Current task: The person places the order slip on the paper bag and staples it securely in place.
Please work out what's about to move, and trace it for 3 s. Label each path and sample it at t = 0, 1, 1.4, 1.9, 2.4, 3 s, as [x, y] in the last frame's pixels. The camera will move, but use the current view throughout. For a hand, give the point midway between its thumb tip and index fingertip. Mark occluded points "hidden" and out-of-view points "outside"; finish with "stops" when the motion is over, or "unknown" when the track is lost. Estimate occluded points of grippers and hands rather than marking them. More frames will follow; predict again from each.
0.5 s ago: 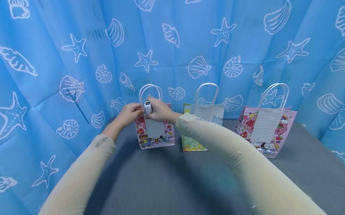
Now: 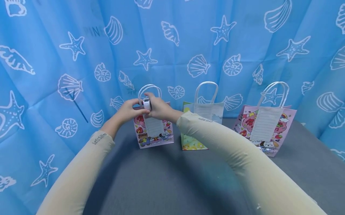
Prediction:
small white stapler: [147, 105] [148, 103] [147, 102] [146, 101] [147, 98] hidden
right hand: [147, 105] [147, 107] [146, 102] [146, 101] [146, 97] unknown

